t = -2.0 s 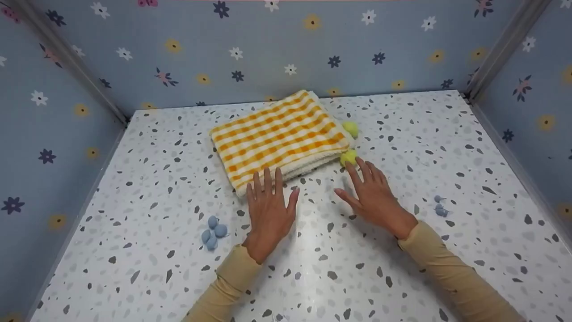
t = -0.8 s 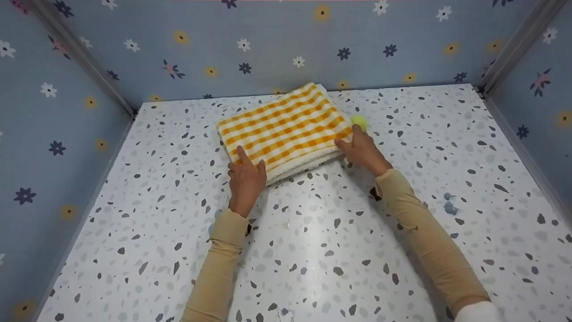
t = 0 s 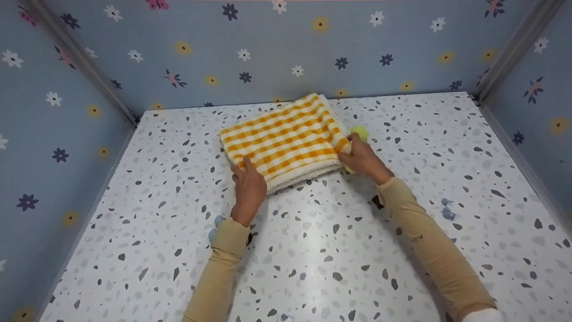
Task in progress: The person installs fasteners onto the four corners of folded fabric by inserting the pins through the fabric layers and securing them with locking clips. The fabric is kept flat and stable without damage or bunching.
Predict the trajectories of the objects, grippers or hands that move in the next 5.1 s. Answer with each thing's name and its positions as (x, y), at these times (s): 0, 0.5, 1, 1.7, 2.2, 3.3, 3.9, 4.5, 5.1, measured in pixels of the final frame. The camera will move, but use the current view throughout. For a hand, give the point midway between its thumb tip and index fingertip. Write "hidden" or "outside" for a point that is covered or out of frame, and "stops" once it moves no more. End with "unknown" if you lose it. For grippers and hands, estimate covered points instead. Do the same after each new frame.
yellow checked fleece cloth with pom-poms: (286, 144) (295, 154) (308, 167) (319, 185) (323, 195) stops
left hand: (246, 160) (253, 166) (263, 175) (269, 193) (267, 209) (303, 193) (362, 207) (370, 221) (370, 221)
right hand: (335, 142) (346, 157) (359, 178) (369, 205) (374, 220) (402, 200) (434, 201) (436, 210) (435, 216)

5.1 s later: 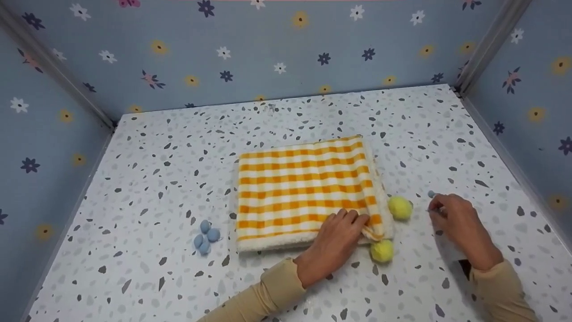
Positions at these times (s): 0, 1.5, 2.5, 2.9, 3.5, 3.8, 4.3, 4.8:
left hand: (358, 218) (358, 215) (356, 210) (349, 201) (339, 195) (335, 195) (334, 184) (339, 190)
right hand: (422, 210) (420, 210) (408, 200) (393, 194) (369, 186) (360, 191) (350, 204) (346, 203)

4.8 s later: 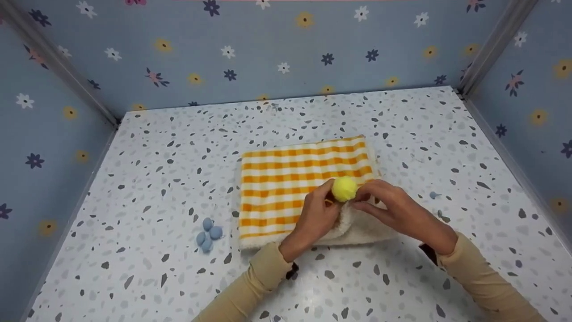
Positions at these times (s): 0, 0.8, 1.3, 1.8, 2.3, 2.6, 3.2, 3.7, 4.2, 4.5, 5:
left hand: (341, 189) (340, 191) (343, 192) (345, 195) (342, 195) (317, 194) (275, 196) (240, 203) (221, 218) (221, 226) (214, 226)

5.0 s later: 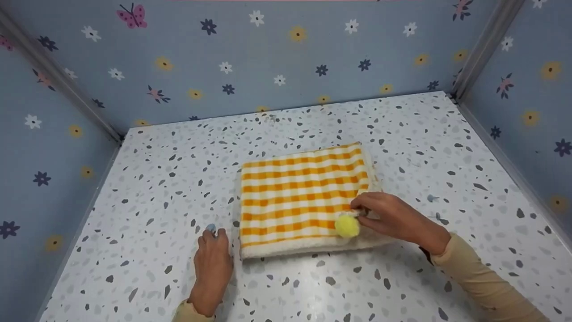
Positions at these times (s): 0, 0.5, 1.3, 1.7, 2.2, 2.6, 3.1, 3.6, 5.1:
blue round locking clip: hidden hidden (241, 217) (258, 211) (285, 202) (303, 199) (324, 199) (337, 203) (338, 205)
left hand: (216, 237) (218, 228) (236, 211) (255, 204) (283, 197) (300, 194) (321, 193) (335, 197) (335, 199)

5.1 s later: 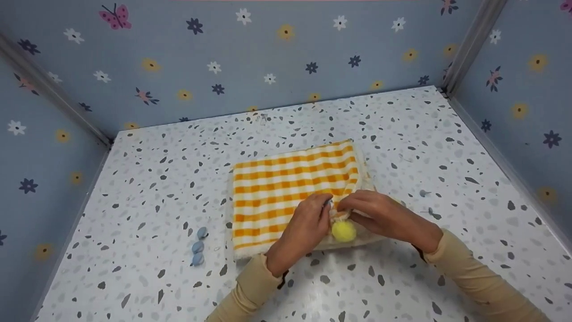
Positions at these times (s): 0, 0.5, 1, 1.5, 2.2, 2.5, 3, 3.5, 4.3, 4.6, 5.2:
blue round locking clip: (329, 204) hidden hidden hidden (305, 168) (295, 161) hidden hidden hidden hidden hidden
left hand: (327, 197) (336, 203) (336, 204) (320, 197) (299, 179) (291, 177) (279, 173) (269, 175) (268, 192) (270, 188) (287, 180)
right hand: (337, 210) (337, 210) (336, 205) (334, 199) (312, 178) (300, 171) (285, 164) (273, 162) (268, 163) (269, 165) (280, 170)

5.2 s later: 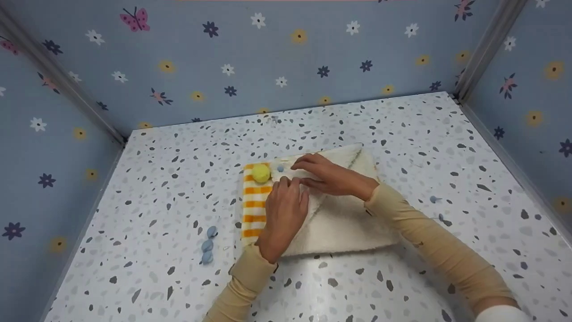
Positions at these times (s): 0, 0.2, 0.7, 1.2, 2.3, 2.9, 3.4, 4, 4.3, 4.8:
left hand: (297, 182) (304, 182) (323, 191) (340, 202) (364, 230) (361, 229) (361, 223) (362, 215) stops
right hand: (290, 172) (297, 171) (319, 178) (338, 185) (367, 196) (381, 199) (402, 199) (409, 209) (407, 212) (406, 216)

